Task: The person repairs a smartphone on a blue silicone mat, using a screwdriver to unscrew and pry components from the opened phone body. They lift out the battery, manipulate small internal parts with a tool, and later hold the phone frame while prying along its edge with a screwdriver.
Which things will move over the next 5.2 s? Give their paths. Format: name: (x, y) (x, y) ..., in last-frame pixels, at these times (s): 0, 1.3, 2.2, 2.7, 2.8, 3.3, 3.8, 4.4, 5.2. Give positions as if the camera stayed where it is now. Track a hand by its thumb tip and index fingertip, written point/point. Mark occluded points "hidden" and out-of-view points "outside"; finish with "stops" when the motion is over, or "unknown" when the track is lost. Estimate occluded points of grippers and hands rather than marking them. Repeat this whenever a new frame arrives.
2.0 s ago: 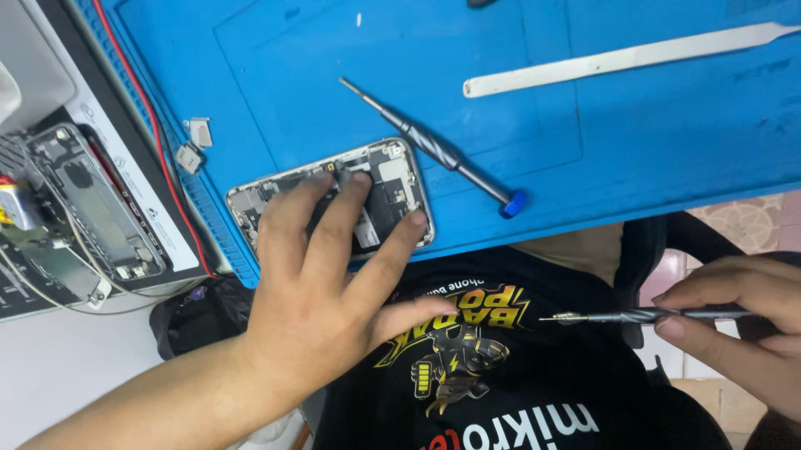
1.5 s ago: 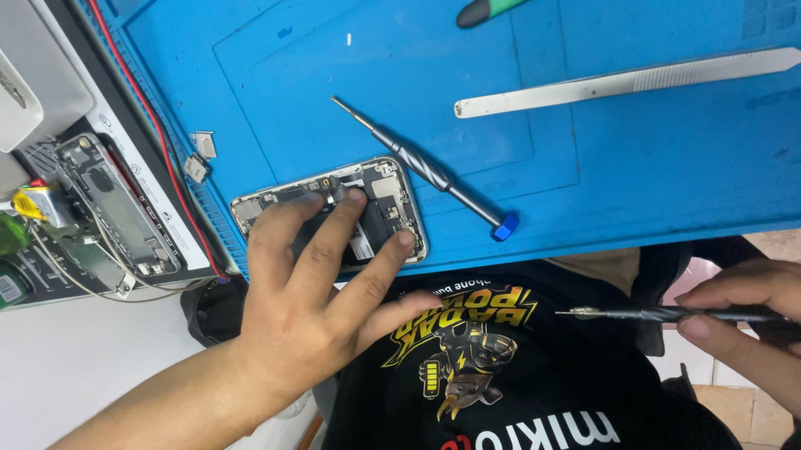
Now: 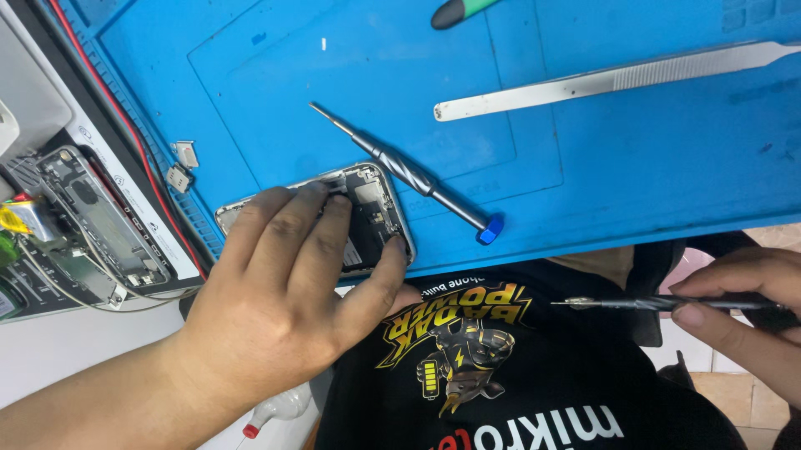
gray screwdriver with black cap: (673, 302) (727, 333) (695, 351) (585, 350) (583, 357) (579, 351) (590, 346) (597, 338) (647, 344)
left hand: (414, 295)/(399, 231) (413, 289)/(396, 241) (439, 269)/(430, 245) (437, 276)/(428, 255) (438, 277)/(429, 257) (440, 273)/(436, 254) (424, 270)/(436, 254) (425, 267)/(440, 250) (427, 259)/(443, 251)
right hand: (680, 313)/(679, 289) (731, 338)/(735, 304) (621, 323)/(621, 287) (508, 318)/(532, 291) (502, 319)/(525, 290) (501, 307)/(531, 283) (510, 309)/(537, 279) (509, 295)/(534, 268) (565, 302)/(589, 289)

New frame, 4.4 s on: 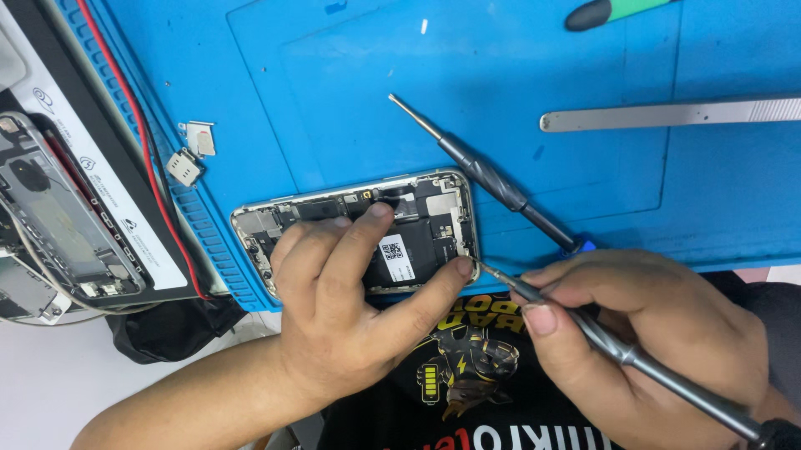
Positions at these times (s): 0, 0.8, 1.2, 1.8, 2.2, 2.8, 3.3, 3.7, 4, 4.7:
opened white smartphone body with battery: (355, 239) (355, 239) (355, 239) (355, 239) (355, 239) (355, 239) (355, 239) (359, 232) (369, 215) (372, 199)
gray screwdriver with black cap: (625, 352) (675, 359) (697, 357) (752, 353) (760, 331) (746, 307) (737, 317) (772, 374) (682, 316) (540, 213)
left hand: (441, 278)/(467, 263) (445, 270)/(472, 264) (453, 263)/(477, 246) (443, 268)/(470, 235) (430, 249)/(422, 179) (429, 256)/(379, 135) (414, 263)/(361, 136) (417, 307)/(394, 206) (401, 265)/(385, 133) (427, 210)/(269, 132)
right hand: (531, 308)/(557, 282) (592, 317)/(611, 303) (618, 313)/(615, 306) (664, 306)/(669, 285) (708, 302)/(699, 287) (728, 303)/(699, 289) (716, 309)/(688, 305) (668, 304)/(702, 297) (619, 298)/(596, 285) (443, 204)/(452, 153)

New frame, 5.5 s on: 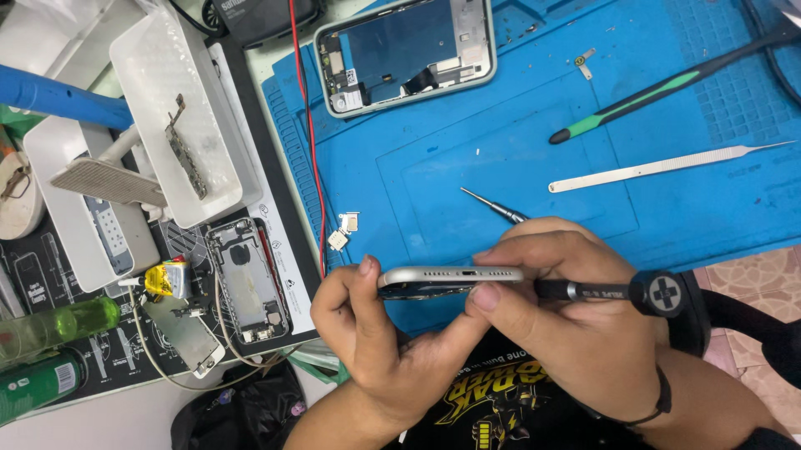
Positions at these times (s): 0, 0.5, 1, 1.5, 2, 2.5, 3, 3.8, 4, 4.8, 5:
opened white smartphone body with battery: (441, 284) (453, 283) (437, 256) (444, 264) (440, 251) (436, 234) (432, 242) (412, 250) (407, 251) (409, 263) (407, 274)
gray screwdriver with black cap: (569, 290) (624, 314) (609, 321) (689, 340) (693, 293) (738, 312) (695, 329) (658, 353) (641, 360) (674, 340) (672, 348)
left hand: (490, 295)/(362, 261) (495, 291)/(378, 259) (484, 264)/(365, 231) (489, 268)/(374, 239) (488, 257)/(359, 224) (495, 245)/(341, 203) (488, 250)/(347, 215) (481, 257)/(321, 219) (479, 259)/(313, 220) (478, 274)/(365, 274) (487, 289)/(402, 282)
right hand: (484, 298)/(494, 263) (594, 282)/(557, 253) (558, 304)/(549, 268) (608, 328)/(615, 277) (594, 275)/(621, 233) (595, 269)/(618, 222) (552, 277)/(582, 233) (545, 303)/(569, 259) (535, 309)/(564, 264) (553, 317)/(555, 267) (549, 328)/(551, 278)

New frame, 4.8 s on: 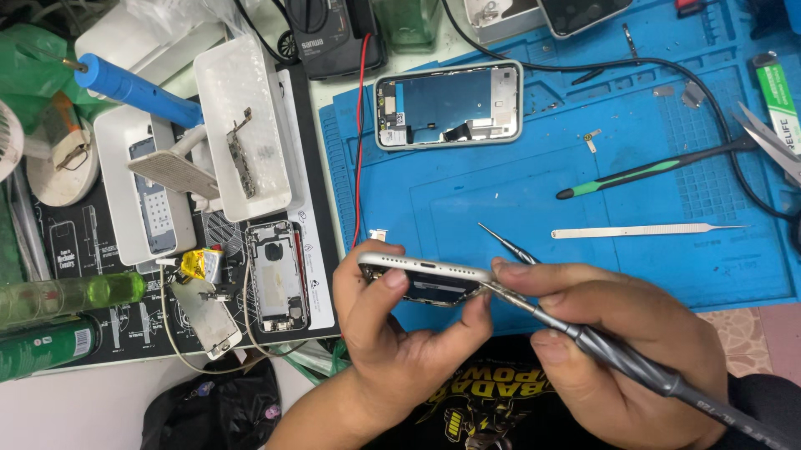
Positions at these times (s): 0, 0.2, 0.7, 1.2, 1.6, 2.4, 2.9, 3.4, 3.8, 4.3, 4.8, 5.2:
opened white smartphone body with battery: (425, 278) (423, 287) (422, 287) (430, 285) (432, 285) (437, 290) (445, 294) (460, 291) (465, 287) (465, 290) (451, 302) (437, 302)
gray screwdriver with black cap: (638, 368) (637, 375) (623, 384) (637, 359) (623, 374) (637, 362) (649, 346) (682, 321) (674, 329) (671, 361) (642, 380) (615, 382)
left hand: (480, 296)/(392, 281) (487, 310)/(422, 292) (482, 311)/(421, 288) (487, 313)/(426, 285) (483, 308)/(427, 288) (492, 301)/(421, 291) (493, 301)/(428, 271) (488, 309)/(450, 261) (486, 309)/(457, 261) (491, 314)/(459, 268) (492, 320)/(422, 280) (482, 316)/(396, 283)
right hand: (543, 339)/(550, 297) (538, 348)/(545, 306) (528, 351)/(540, 311) (546, 343)/(541, 304) (531, 345)/(541, 302) (546, 334)/(559, 297) (558, 316)/(575, 282) (580, 296)/(600, 268) (561, 297)/(583, 267) (553, 317)/(580, 285) (548, 341)/(565, 306) (528, 347)/(541, 310)

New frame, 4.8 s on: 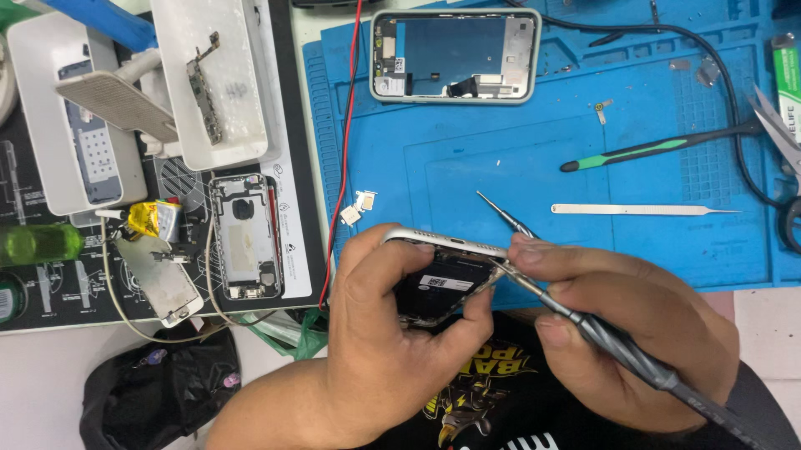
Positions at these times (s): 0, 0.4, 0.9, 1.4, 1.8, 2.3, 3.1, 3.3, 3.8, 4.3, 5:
opened white smartphone body with battery: (442, 275) (427, 275) (419, 265) (408, 254) (408, 249) (421, 260) (484, 264) (508, 273) (553, 278) (570, 283) (570, 270)
gray screwdriver with black cap: (636, 359) (605, 360) (657, 270) (534, 233) (539, 219) (553, 241) (608, 330) (655, 344) (680, 361) (739, 355) (738, 350)
left hand: (480, 295)/(415, 250) (469, 291)/(387, 252) (464, 277)/(372, 230) (447, 263)/(369, 217) (425, 238)/(385, 178) (439, 256)/(413, 219) (499, 266)/(469, 239) (503, 276)/(480, 251) (528, 282)/(515, 249) (530, 296)/(515, 250) (529, 282)/(516, 241)
right hand: (541, 318)/(563, 283) (519, 323)/(536, 286) (565, 245)/(587, 215) (452, 226)/(467, 203) (458, 218)/(474, 198) (460, 245)/(466, 218) (518, 268)/(556, 257) (541, 278)/(583, 274) (588, 273)/(630, 270) (600, 284)/(657, 289) (606, 272)/(658, 278)

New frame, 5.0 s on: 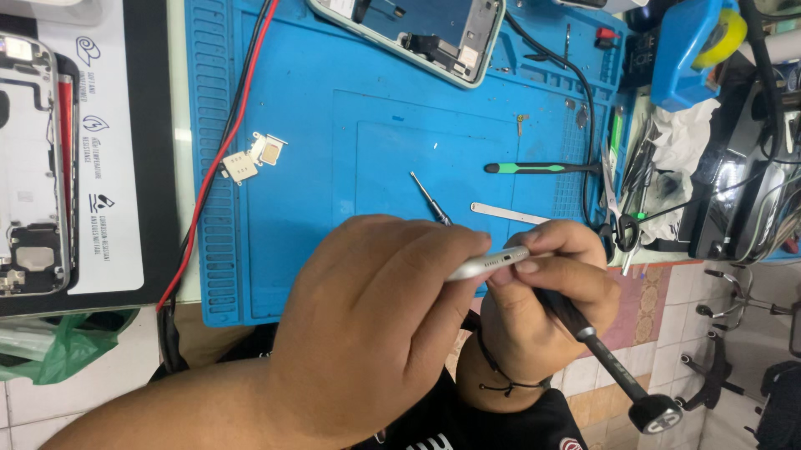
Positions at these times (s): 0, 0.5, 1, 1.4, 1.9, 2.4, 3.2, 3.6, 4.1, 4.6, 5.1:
opened white smartphone body with battery: (483, 267) (438, 203) (427, 218) (427, 216) (430, 225) (427, 217) (431, 223) (431, 226) (432, 230) (434, 238) (438, 244)
gray screwdriver with black cap: (583, 331) (558, 285) (540, 314) (539, 317) (546, 329) (610, 292) (600, 301) (605, 291) (615, 286) (615, 311) (622, 325)
left hand: (468, 281)/(472, 239) (439, 243)/(457, 215) (412, 261)/(456, 234) (434, 260)/(469, 230) (431, 258)/(472, 232) (427, 246)/(462, 222) (427, 258)/(466, 233) (431, 260)/(469, 233) (430, 266)/(470, 235) (429, 278)/(472, 252) (430, 284)/(470, 257)
right hand: (492, 267)/(530, 274) (471, 224)/(503, 226) (459, 240)/(489, 249) (457, 243)/(487, 253) (483, 250)/(511, 254) (549, 259)/(563, 232) (518, 258)/(540, 238) (525, 257)/(541, 238) (527, 259)/(542, 238) (529, 275)/(543, 257) (525, 280)/(545, 260)

